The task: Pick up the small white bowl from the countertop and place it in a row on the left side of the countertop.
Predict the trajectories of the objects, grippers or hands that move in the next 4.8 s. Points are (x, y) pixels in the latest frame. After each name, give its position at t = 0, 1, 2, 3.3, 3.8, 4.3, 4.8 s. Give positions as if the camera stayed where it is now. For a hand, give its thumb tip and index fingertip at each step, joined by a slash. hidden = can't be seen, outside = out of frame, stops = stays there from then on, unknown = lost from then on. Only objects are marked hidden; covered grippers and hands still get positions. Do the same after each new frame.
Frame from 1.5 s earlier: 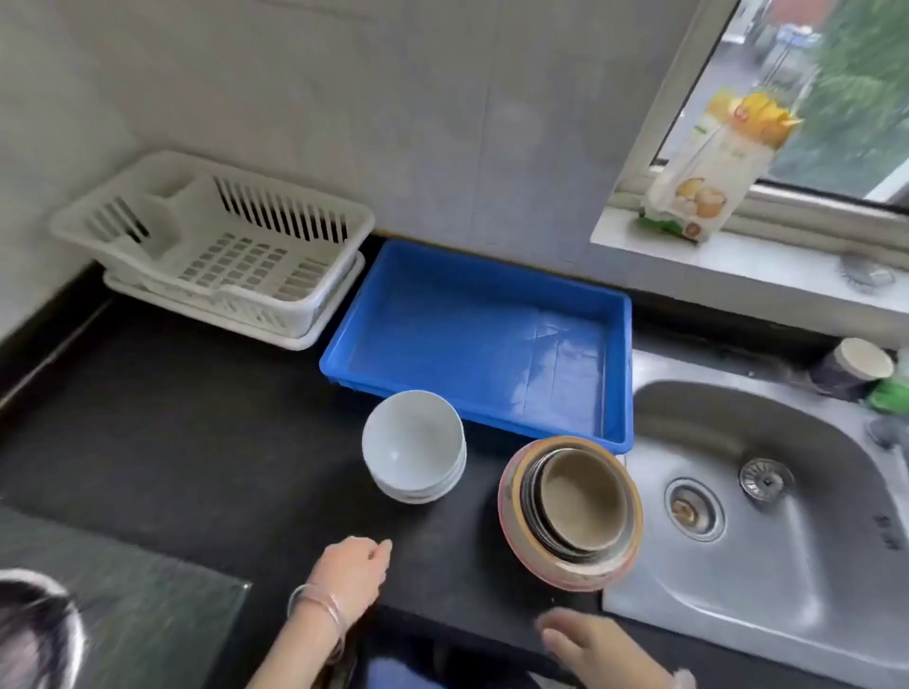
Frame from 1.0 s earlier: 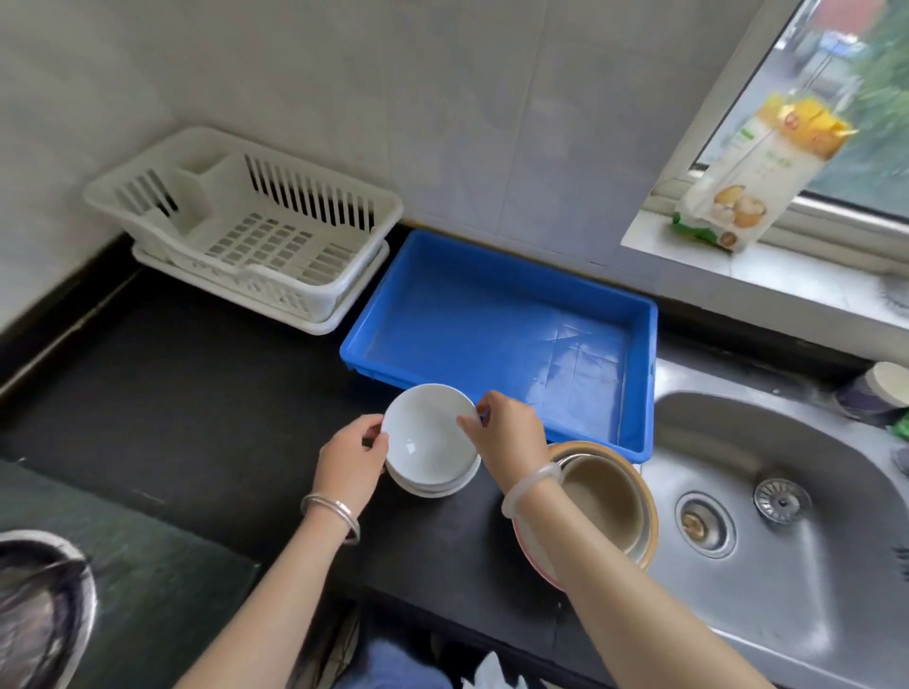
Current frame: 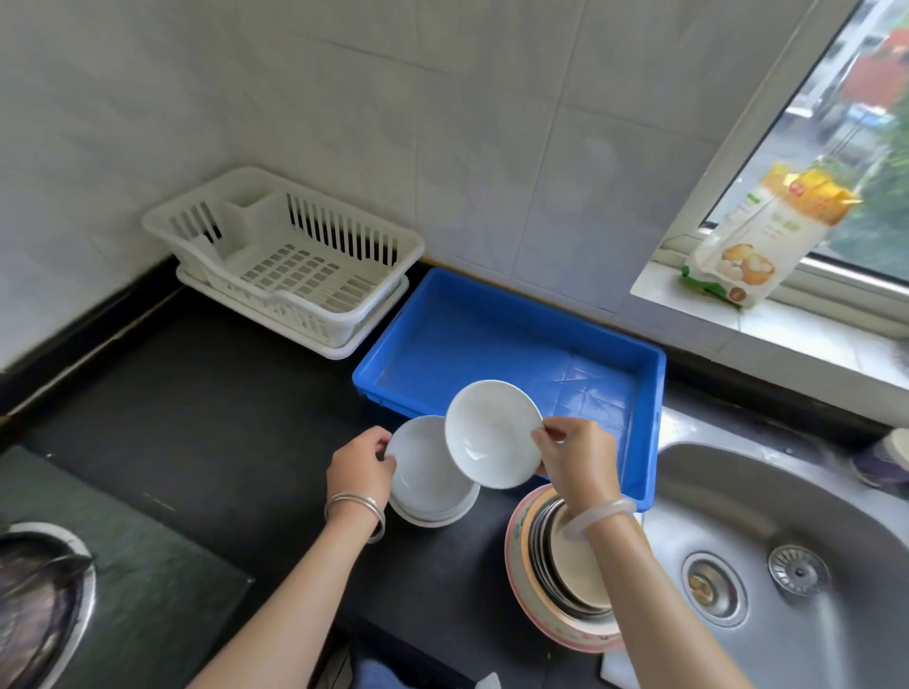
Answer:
small white bowl: (494, 433) (277, 354) (192, 340) (150, 310) stops
small bluish-white bowl: (426, 466) (188, 397) (106, 384) (81, 359) stops
left hand: (391, 451)/(399, 448) (151, 417)/(142, 405) (85, 412)/(74, 410) (78, 385)/(64, 390) (121, 396)/(123, 398) (350, 437)/(355, 427) (392, 466)/(389, 444)
right hand: (540, 429)/(530, 442) (315, 346)/(308, 347) (222, 341)/(226, 335) (177, 313)/(186, 311) (196, 309)/(195, 313) (440, 419)/(435, 411) (473, 445)/(473, 453)

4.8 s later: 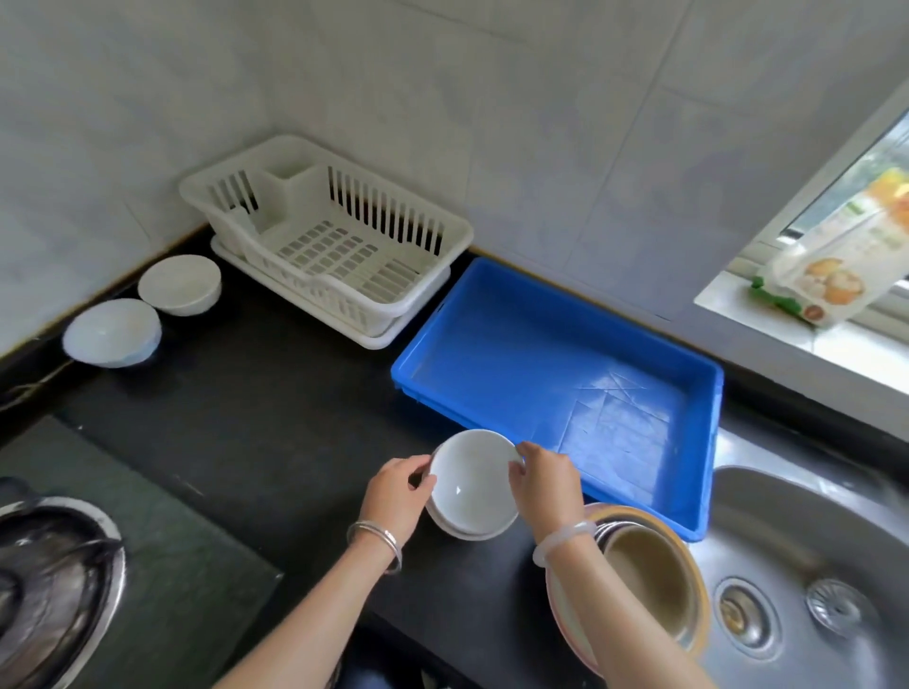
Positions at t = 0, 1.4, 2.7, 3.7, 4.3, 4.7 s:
small white bowl: (476, 480) (494, 415) (263, 333) (237, 316) stops
small white bowl: hidden (401, 440) (171, 380) stops
left hand: (432, 471)/(427, 447) (354, 436)/(356, 419) (145, 411)/(130, 401) (158, 402)/(143, 396) (198, 416)/(183, 416) (357, 444)/(367, 431)
right hand: (519, 458)/(518, 465) (535, 415)/(523, 418) (287, 340)/(293, 333) (266, 328)/(270, 323) (293, 324)/(292, 327) (474, 414)/(472, 409)

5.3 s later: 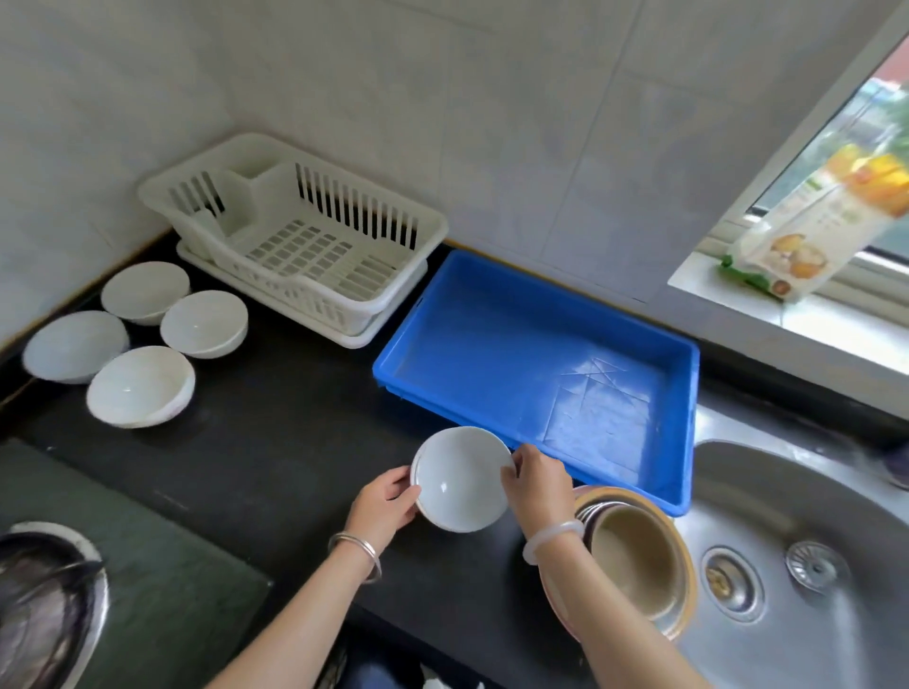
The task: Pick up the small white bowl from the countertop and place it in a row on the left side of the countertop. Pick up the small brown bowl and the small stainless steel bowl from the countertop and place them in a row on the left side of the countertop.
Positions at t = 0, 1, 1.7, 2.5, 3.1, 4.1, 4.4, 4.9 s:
small white bowl: (464, 479) (418, 405) (302, 366) (280, 359) (270, 357) stops
white bowl with dark pattern: hidden (329, 446) (220, 439) (216, 433) (214, 431) stops
small brown bowl: (633, 560) (633, 560) (633, 560) (633, 560) (633, 560) (633, 560) (634, 564) (658, 563)
left hand: (418, 490)/(417, 467) (290, 472)/(281, 452) (181, 474)/(172, 463) (181, 465)/(183, 460) (178, 464)/(182, 460) (598, 539)/(591, 510) (600, 541)/(598, 509) (602, 532)/(601, 521)
right hand: (510, 463)/(514, 470) (454, 406)/(452, 395) (330, 369)/(332, 358) (314, 366)/(318, 359) (305, 365)/(314, 359) (655, 558)/(669, 553) (666, 563)/(683, 570) (699, 561)/(712, 571)

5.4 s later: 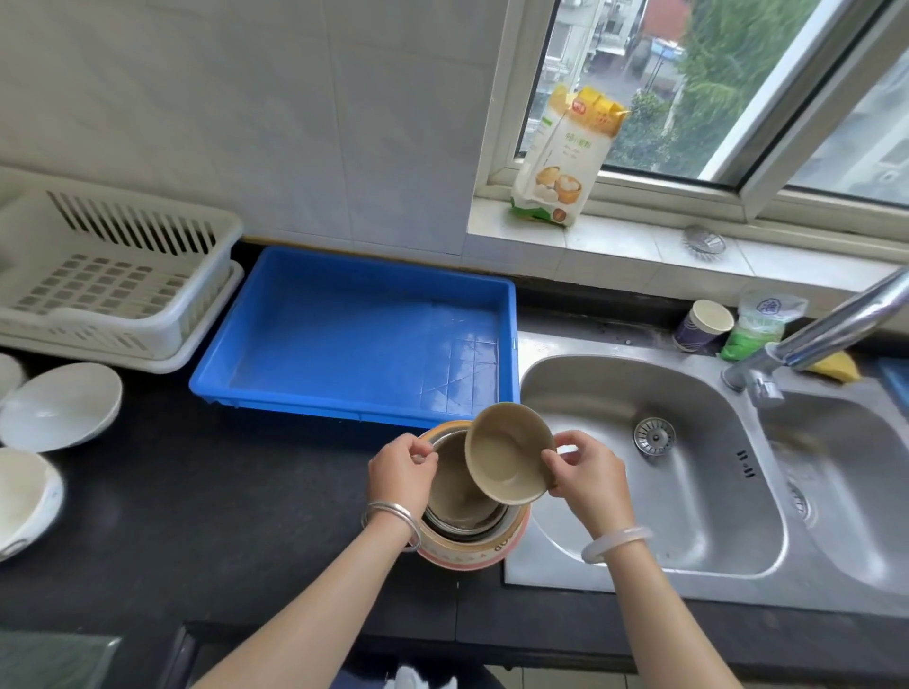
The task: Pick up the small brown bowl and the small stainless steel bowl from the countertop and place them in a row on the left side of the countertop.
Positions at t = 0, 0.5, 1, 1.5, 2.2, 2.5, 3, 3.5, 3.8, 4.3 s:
small brown bowl: (510, 453) (462, 413) (274, 429) (161, 433) (156, 431) (147, 432) stops
small brown bowl: (462, 486) (401, 438) (202, 492) (118, 524) (122, 528) (117, 526) (95, 529) stops
small stainless steel bowl: hidden (461, 485) (461, 485) (461, 485) (461, 485) (461, 485) (461, 485) (461, 485) (467, 482) (504, 459)
left hand: (433, 450)/(434, 454) (357, 433)/(355, 432) (136, 522)/(134, 521) (56, 568)/(54, 569) (58, 572)/(53, 567) (46, 569)/(53, 571) (182, 503)/(193, 485) (420, 464)/(419, 447) (421, 469)/(425, 447) (436, 477)/(429, 433)
right hand: (546, 453)/(545, 448) (500, 412)/(500, 409) (317, 416)/(314, 414) (206, 424)/(202, 417) (191, 428)/(203, 416) (188, 425)/(200, 418) (370, 427)/(361, 436) (499, 471)/(505, 474) (508, 470)/(518, 476) (547, 464)/(555, 468)

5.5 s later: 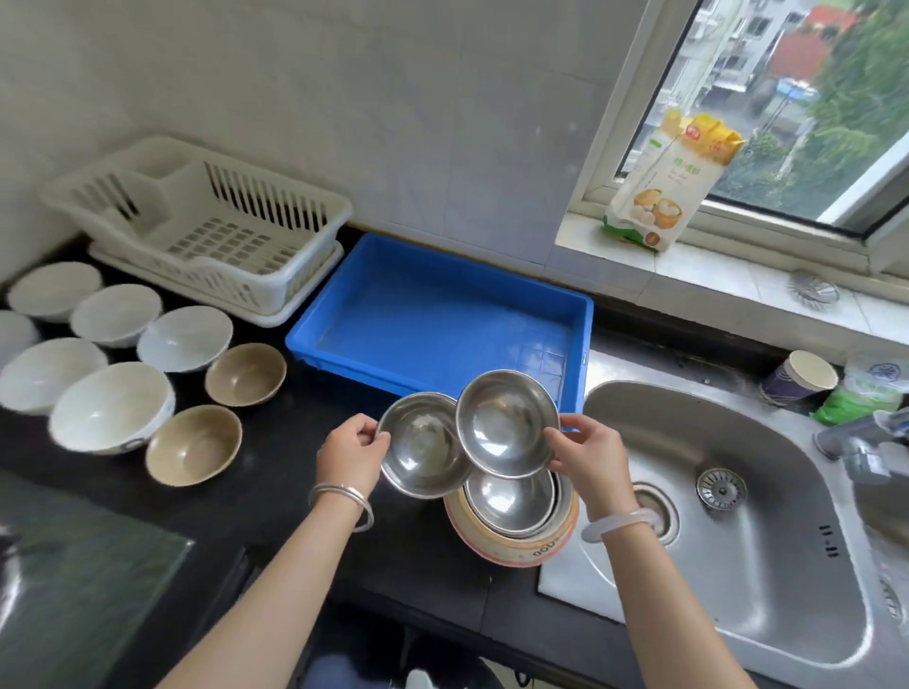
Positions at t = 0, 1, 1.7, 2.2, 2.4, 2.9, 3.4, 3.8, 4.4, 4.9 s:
small stainless steel bowl: (507, 423) (321, 408) (314, 404) stops
small stainless steel bowl: (425, 445) (277, 486) (261, 482) stops
small stainless steel bowl: (508, 497) (508, 497) (508, 497) (508, 497) (508, 497) (508, 497) (522, 485) (517, 480) (547, 472) (574, 466)
left hand: (384, 433)/(387, 437) (241, 496)/(238, 494) (220, 495)/(218, 497) (205, 491)/(202, 490) (240, 457)/(245, 450) (478, 461)/(473, 444) (477, 469)/(476, 453) (471, 464)/(471, 450) (481, 476)/(476, 449) (481, 451)/(482, 447)
right hand: (546, 430)/(542, 424) (360, 414)/(351, 414) (346, 407)/(351, 405) (358, 400)/(362, 399) (414, 405)/(406, 407) (538, 500)/(573, 487) (573, 482)/(574, 479) (546, 489)/(568, 477) (592, 482)/(585, 496) (614, 479)/(604, 482)

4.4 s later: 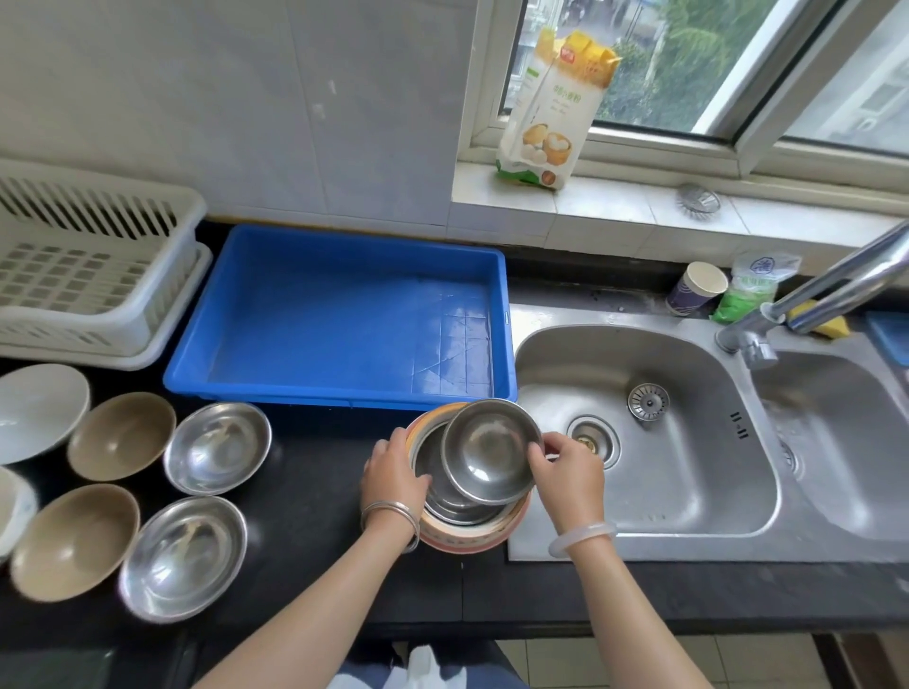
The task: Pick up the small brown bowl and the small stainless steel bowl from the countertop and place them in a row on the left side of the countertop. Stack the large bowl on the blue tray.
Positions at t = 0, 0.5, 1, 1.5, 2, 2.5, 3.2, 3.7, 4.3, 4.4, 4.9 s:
small stainless steel bowl: (491, 452) (516, 439) (496, 404) (339, 427) (316, 455) stops
medium stainless steel bowl: (454, 480) (462, 475) (427, 452) (331, 546) (317, 563) (299, 568) stops
large orange-rimmed bowl: (464, 475) (464, 475) (464, 475) (464, 475) (464, 475) (464, 475) (464, 475) (467, 475) (446, 480) (445, 481) (544, 482)
left hand: (427, 471)/(416, 445) (421, 449)/(420, 445) (373, 431)/(375, 431) (276, 556)/(273, 555) (266, 584)/(264, 581) (244, 586)/(248, 588) (234, 548)/(236, 534) (417, 475)/(409, 458) (381, 469)/(395, 445) (380, 468)/(395, 441) (478, 448)/(491, 432)
right hand: (537, 446)/(533, 462) (556, 439)/(548, 445) (533, 405)/(527, 403) (379, 413)/(374, 417) (368, 430)/(363, 437) (368, 425)/(362, 434) (399, 404)/(392, 391) (517, 453)/(512, 454) (498, 473)/(493, 483) (499, 478)/(492, 493) (611, 510)/(605, 522)

